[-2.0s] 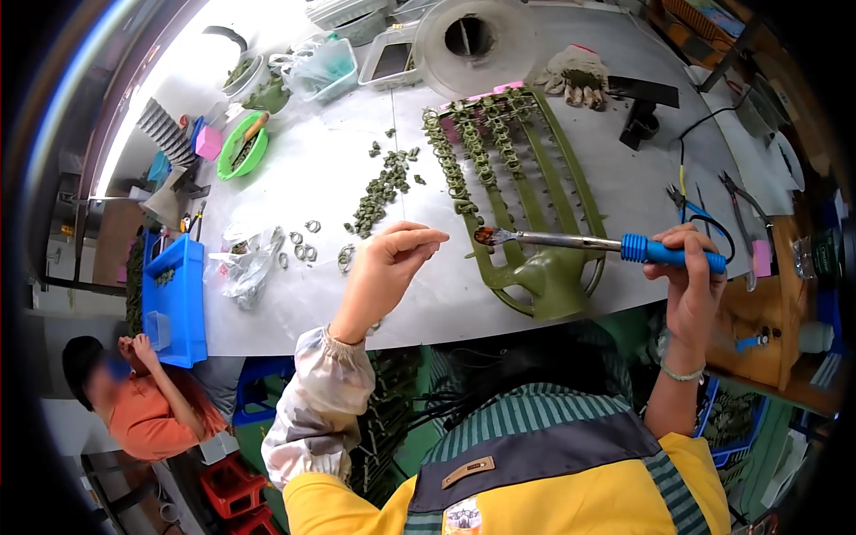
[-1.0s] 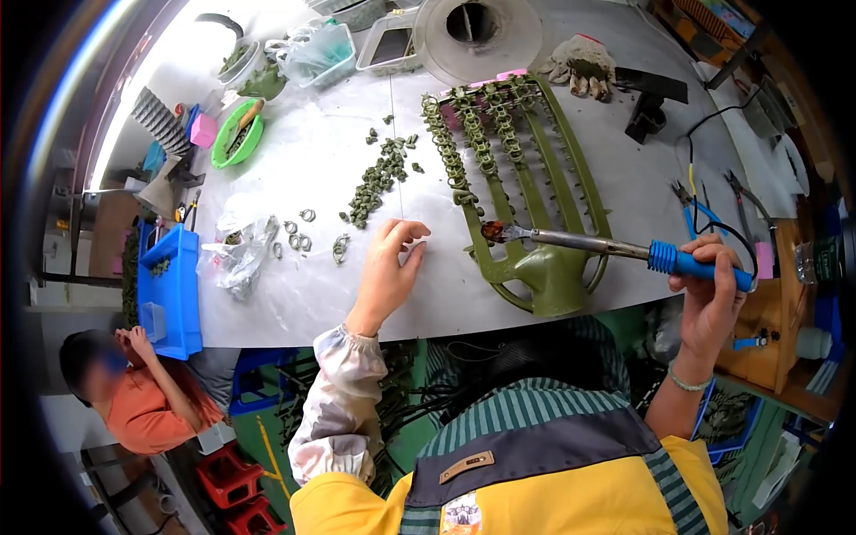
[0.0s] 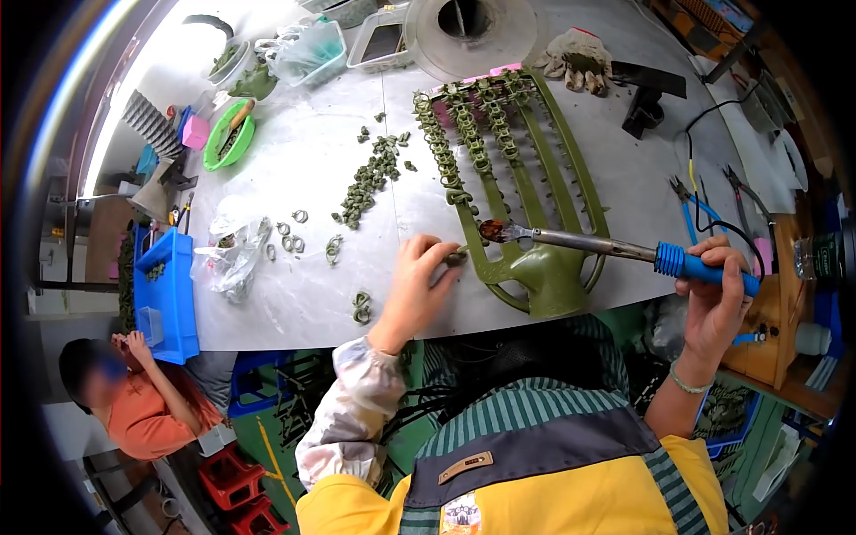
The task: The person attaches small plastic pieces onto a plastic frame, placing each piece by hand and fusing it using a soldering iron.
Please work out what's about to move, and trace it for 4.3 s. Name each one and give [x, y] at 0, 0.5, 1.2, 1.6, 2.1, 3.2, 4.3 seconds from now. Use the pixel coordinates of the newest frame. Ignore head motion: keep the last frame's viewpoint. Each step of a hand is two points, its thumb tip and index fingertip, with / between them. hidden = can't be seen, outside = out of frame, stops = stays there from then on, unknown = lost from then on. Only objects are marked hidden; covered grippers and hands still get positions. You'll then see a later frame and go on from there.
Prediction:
blue-handled soldering iron: [629, 250] [629, 251] [606, 238] [616, 239] [607, 263] [614, 267] [620, 264]
small green plastic piece: [456, 258] [427, 272] [465, 212] [469, 210] [467, 218] stops
small green plastic piece: [362, 300] [362, 300] [362, 300] [362, 300] [362, 300] [362, 300] [378, 262]
left hand: [449, 271]/[454, 245] [434, 269]/[428, 259] [463, 220]/[470, 202] [468, 216]/[476, 201] [359, 304]/[361, 283] [359, 292]/[346, 285] [384, 268]/[386, 248]
right hand: [732, 258]/[706, 256] [731, 258]/[705, 255] [689, 237]/[667, 236] [694, 237]/[672, 238] [711, 254]/[686, 258] [719, 263]/[695, 267] [724, 264]/[699, 264]

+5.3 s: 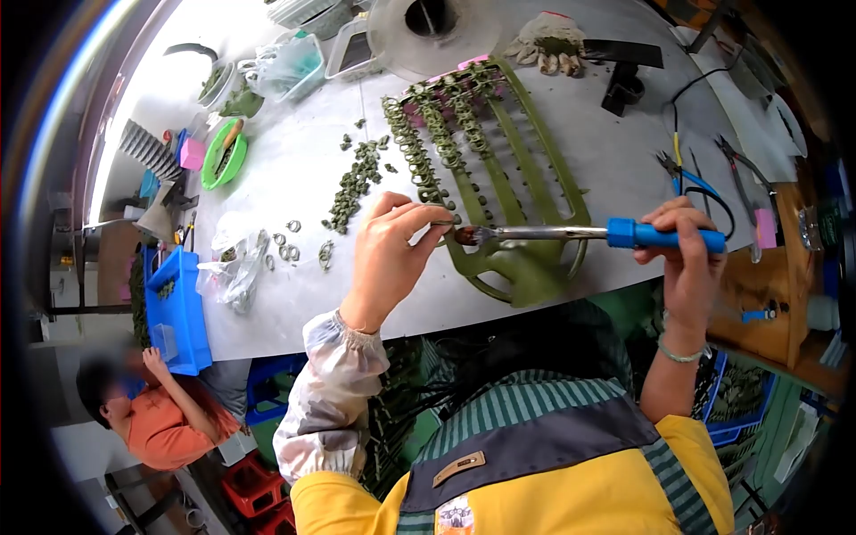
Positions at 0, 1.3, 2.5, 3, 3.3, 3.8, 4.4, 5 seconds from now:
blue-handled soldering iron: [594, 233] [581, 235] [650, 205] [637, 130] [625, 118] [639, 135] [637, 157] [637, 132]
small green plastic ring: [324, 259] [324, 259] [375, 190] [497, 108] [506, 99] hidden hidden hidden
small green plastic ring: [328, 247] [328, 247] hidden hidden hidden hidden [332, 248] [500, 104]
left hand: [445, 231]/[446, 214] [448, 246]/[454, 232] [365, 190]/[370, 173] [496, 97]/[497, 84] [503, 94]/[504, 85] [461, 72]/[450, 60] [333, 252]/[326, 237] [504, 103]/[504, 91]
right hand: [684, 218]/[661, 221] [664, 217]/[642, 222] [750, 212]/[727, 213] [714, 139]/[692, 138] [694, 123]/[673, 125] [723, 142]/[699, 140] [733, 165]/[712, 165] [711, 137]/[688, 136]

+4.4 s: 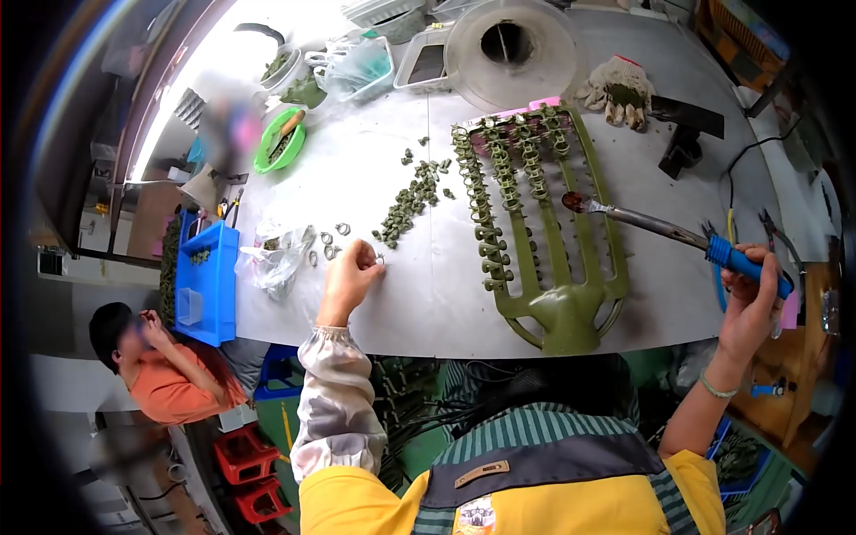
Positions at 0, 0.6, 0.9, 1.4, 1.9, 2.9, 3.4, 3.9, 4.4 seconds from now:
blue-handled soldering iron: [685, 235] [689, 213] [683, 203] [685, 227] [689, 235] [692, 228] [686, 243] [697, 245] [689, 225]
small green plastic ring: [379, 259] [578, 159] [581, 161] hidden hidden hidden hidden hidden hidden
small green plastic ring: [342, 229] [342, 229] [342, 229] [352, 219] [362, 208] [572, 170] hidden hidden hidden
small green plastic ring: hidden hidden hidden hidden hidden hidden [323, 238] [494, 182] [585, 187]
left hand: [380, 265]/[376, 248] [572, 161]/[574, 148] [573, 160]/[577, 148] [363, 163]/[363, 164] [361, 201]/[359, 195] [576, 174]/[578, 157] [321, 236]/[315, 230] [487, 194]/[487, 178] [583, 184]/[586, 175]
right hand: [769, 260]/[750, 256] [755, 230]/[735, 224] [746, 218]/[727, 215] [769, 245]/[749, 242] [770, 256]/[752, 250] [767, 248]/[747, 238] [773, 260]/[752, 259] [773, 263]/[754, 257] [755, 238]/[736, 233]

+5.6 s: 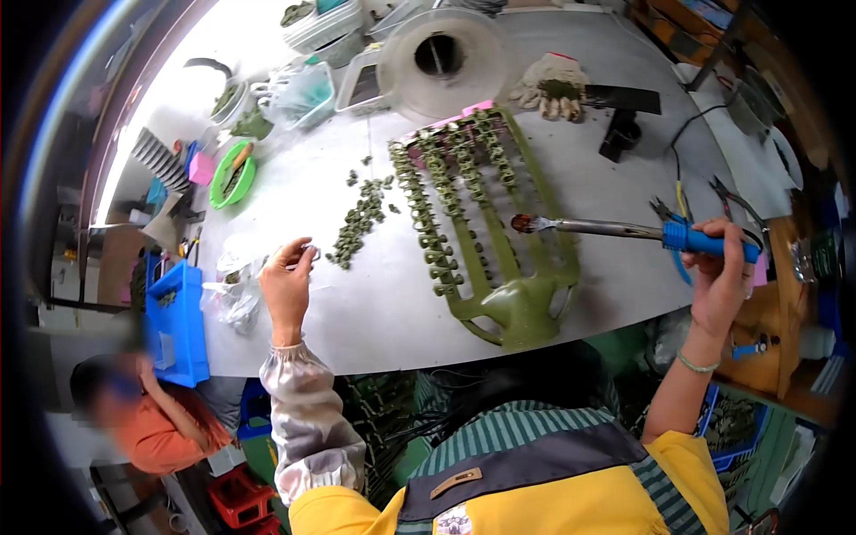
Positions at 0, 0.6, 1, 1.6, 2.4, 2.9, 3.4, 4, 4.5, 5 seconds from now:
blue-handled soldering iron: [642, 231] [635, 211] [646, 227] [666, 223] [625, 127] [637, 138] [662, 159] [680, 164] [674, 157] [691, 166]
clear plastic bag of green rings: [235, 294] [235, 294] [235, 294] [235, 294] [235, 294] [235, 294] [242, 284] [248, 285] [228, 257] [247, 256]
small green plastic ring: [313, 253] [525, 194] hidden hidden hidden hidden hidden hidden hidden hidden
small green plastic ring: [301, 281] [301, 281] [301, 281] [300, 267] [518, 104] hidden hidden hidden hidden hidden
left hand: [312, 250]/[309, 241] [522, 192]/[522, 180] [507, 187]/[504, 166] [296, 276]/[300, 270] [516, 100]/[517, 93] [512, 104]/[516, 80] [250, 295]/[239, 283] [222, 313]/[224, 313] [187, 275]/[190, 272] [216, 297]/[220, 294]
right hand: [732, 232]/[711, 230] [706, 210]/[685, 209] [732, 228]/[712, 224] [755, 234]/[736, 231] [690, 129]/[671, 132] [707, 142]/[689, 141] [745, 179]/[730, 168] [769, 202]/[756, 186] [764, 192]/[751, 177] [770, 194]/[752, 189]

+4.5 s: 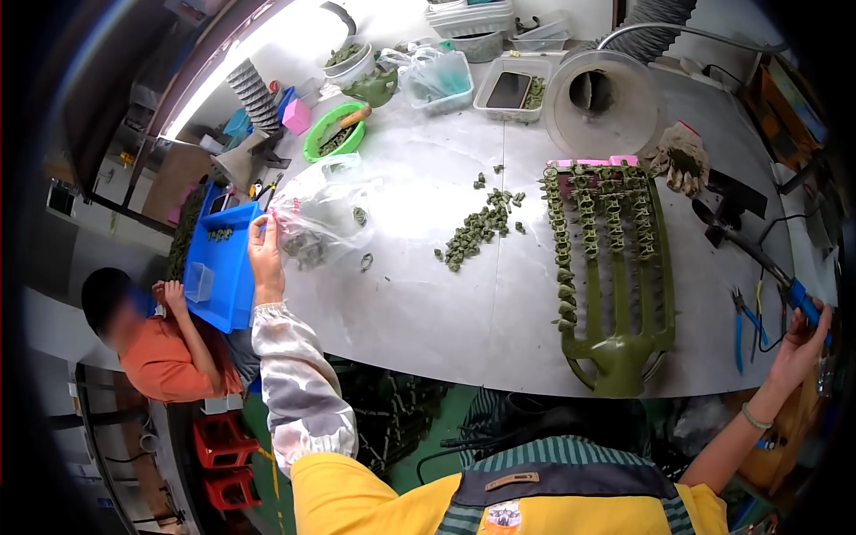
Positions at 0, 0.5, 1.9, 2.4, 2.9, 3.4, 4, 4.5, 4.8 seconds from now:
blue-handled soldering iron: [768, 263] [782, 281] hidden hidden [799, 311] [779, 295] [775, 292] [767, 290] [765, 292]
clear plastic bag of green rings: [321, 217] [332, 221] hidden hidden hidden [325, 230] stops
left hand: [270, 221]/[273, 219] [289, 253]/[292, 250] unknown

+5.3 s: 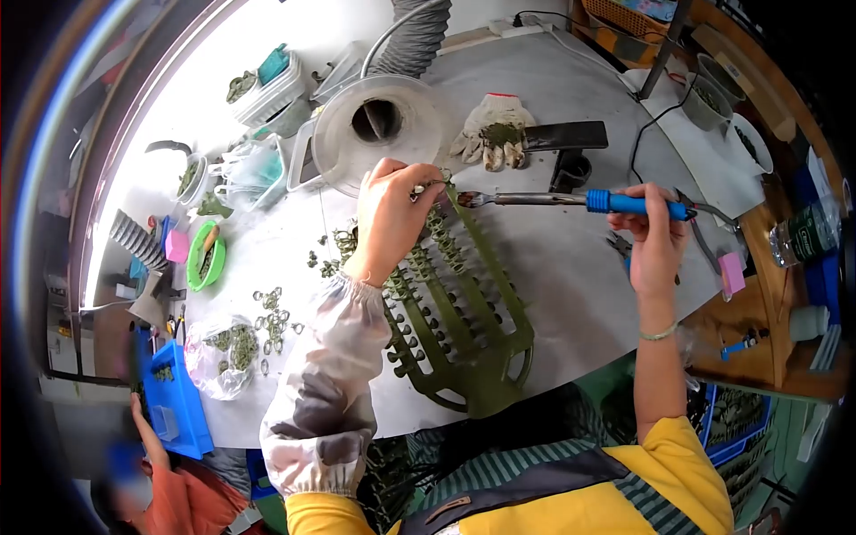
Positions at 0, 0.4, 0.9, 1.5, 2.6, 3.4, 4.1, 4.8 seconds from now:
blue-handled soldering iron: [578, 201] [560, 189] [589, 208] [589, 216] [593, 218] [580, 208] [582, 206] [593, 218]
small green plastic ring: hidden hidden hidden hidden [295, 281] [434, 199] [452, 192] [452, 192]
left hand: [439, 189]/[438, 177] [455, 183]/[455, 174] [291, 224]/[286, 218] [276, 294]/[273, 290] [294, 276]/[284, 279] [429, 204]/[428, 191] [445, 187]/[440, 172] [298, 254]/[294, 240]
right hand: [654, 190]/[634, 193] [631, 177]/[610, 183] [678, 198]/[657, 200] [686, 208]/[663, 206] [696, 209]/[671, 208] [664, 196]/[643, 199] [666, 193]/[645, 195] [681, 205]/[659, 207]

